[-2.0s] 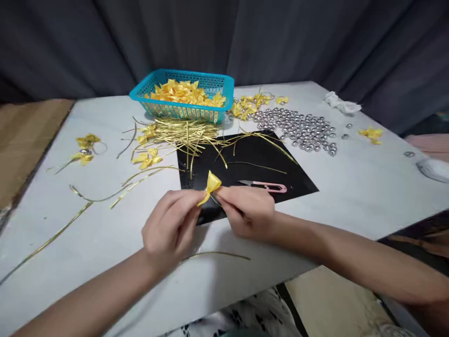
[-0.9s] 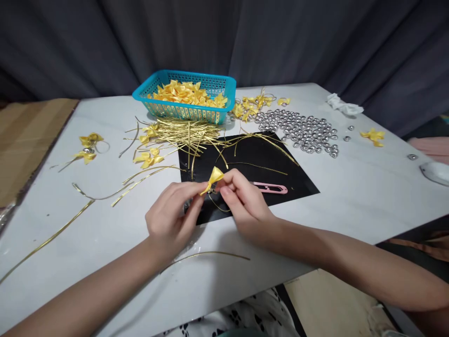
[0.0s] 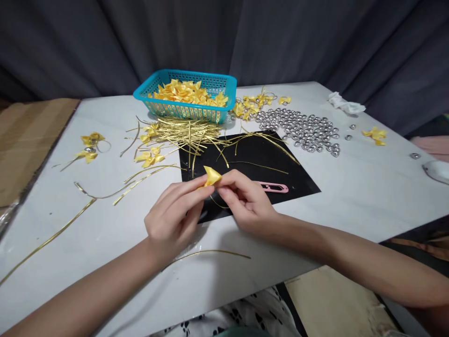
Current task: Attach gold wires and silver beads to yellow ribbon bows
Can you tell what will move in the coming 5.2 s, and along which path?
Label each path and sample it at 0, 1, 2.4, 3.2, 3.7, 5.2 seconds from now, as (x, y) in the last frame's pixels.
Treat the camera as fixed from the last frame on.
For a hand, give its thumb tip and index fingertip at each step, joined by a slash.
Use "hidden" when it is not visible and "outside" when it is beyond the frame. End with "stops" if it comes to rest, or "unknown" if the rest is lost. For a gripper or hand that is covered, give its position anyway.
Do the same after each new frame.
yellow ribbon bow with silver bead and gold thread: (211, 177) (216, 188) (211, 181) stops
left hand: (202, 195)/(218, 191) (201, 194)/(216, 192) (209, 180)/(207, 181) (205, 181)/(203, 184) (205, 181)/(202, 183) (207, 182)/(211, 180)
right hand: (220, 188)/(216, 194) (209, 192)/(212, 197) (230, 185)/(218, 185) (227, 190)/(219, 193) (225, 191)/(216, 193) (228, 188)/(213, 184)

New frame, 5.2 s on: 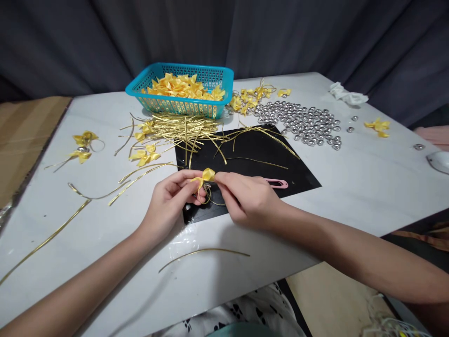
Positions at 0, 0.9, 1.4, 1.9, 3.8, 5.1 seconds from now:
yellow ribbon bow with silver bead and gold thread: (206, 178) (209, 186) (207, 190) (201, 180) (209, 175) (210, 176)
left hand: (203, 180)/(207, 178) (203, 204)/(218, 189) unknown
right hand: (225, 186)/(209, 181) (220, 201)/(208, 205) (213, 199)/(211, 200) (226, 188)/(211, 190) (366, 88)/(361, 90) (228, 181)/(222, 184)

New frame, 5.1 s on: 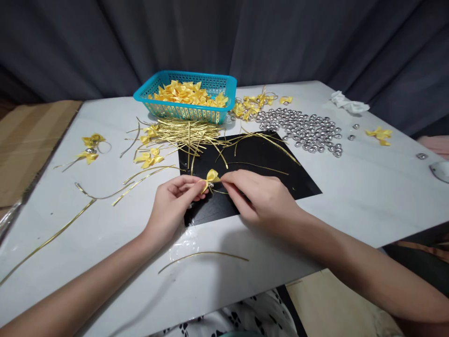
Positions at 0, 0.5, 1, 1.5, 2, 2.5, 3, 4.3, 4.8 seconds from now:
yellow ribbon bow with silver bead and gold thread: (211, 180) (211, 180) (211, 179) (208, 178) (210, 183) (217, 187) (217, 190) (214, 188) (213, 191)
left hand: (208, 181)/(206, 184) (210, 183)/(207, 186) (209, 182)/(207, 184) (201, 190)/(203, 189) (202, 204)/(214, 200) (203, 204)/(218, 203) (203, 211)/(222, 206) (203, 210)/(213, 204) (205, 212)/(217, 205)
right hand: (229, 185)/(223, 187) (231, 186)/(221, 191) (228, 189)/(220, 194) (223, 197)/(217, 205) (227, 205)/(212, 201) (221, 199)/(216, 201) (219, 202)/(216, 211) (227, 196)/(222, 176) (220, 194)/(215, 200)

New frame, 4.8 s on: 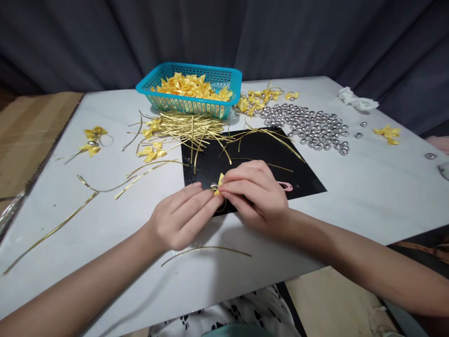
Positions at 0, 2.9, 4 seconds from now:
left hand: (209, 206)/(222, 200) (215, 205)/(222, 202) (217, 181)/(213, 182)
right hand: (225, 189)/(220, 195) (292, 150)/(281, 166) (220, 175)/(226, 162)

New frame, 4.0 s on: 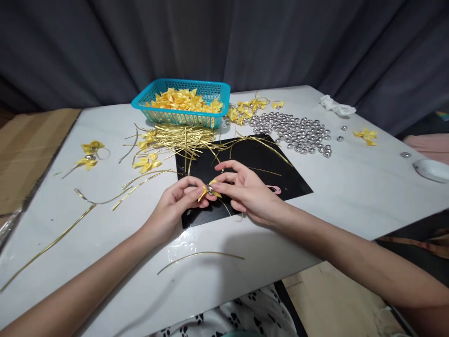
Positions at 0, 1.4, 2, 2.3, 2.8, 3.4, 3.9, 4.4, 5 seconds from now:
left hand: (208, 189)/(205, 190) (204, 185)/(204, 191) (204, 186)/(204, 183) (205, 186)/(203, 184) (203, 183)/(199, 178) (206, 189)/(203, 180) (204, 187)/(196, 184) stops
right hand: (209, 183)/(216, 170) (212, 184)/(220, 179) (200, 197)/(209, 199) (201, 195)/(206, 200) (203, 197)/(209, 199) (204, 198)/(207, 191) (203, 197)/(207, 186) (206, 194)/(209, 183) (203, 195)/(206, 190)

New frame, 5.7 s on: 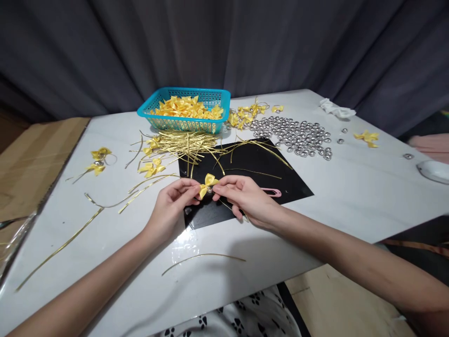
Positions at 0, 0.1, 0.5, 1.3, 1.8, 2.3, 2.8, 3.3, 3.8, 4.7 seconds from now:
yellow ribbon bow with silver bead and gold thread: (208, 185) (208, 185) (209, 187) (210, 187) (209, 188) (209, 190) (208, 186) (209, 192) (209, 194) (192, 183)
left hand: (202, 187)/(201, 188) (202, 187)/(200, 188) (205, 187)/(203, 189) (205, 186)/(203, 188) (205, 188)/(203, 185) (203, 188)/(201, 192) (206, 189)/(199, 183) (208, 192)/(200, 188) (207, 194)/(200, 191) (190, 185)/(183, 187)
right hand: (210, 186)/(214, 189) (211, 185)/(213, 188) (212, 185)/(216, 189) (205, 192)/(212, 194) (209, 187)/(214, 193) (211, 183)/(216, 187) (206, 194)/(211, 189) (206, 200)/(207, 183) (215, 190)/(214, 194) (281, 123)/(266, 148)

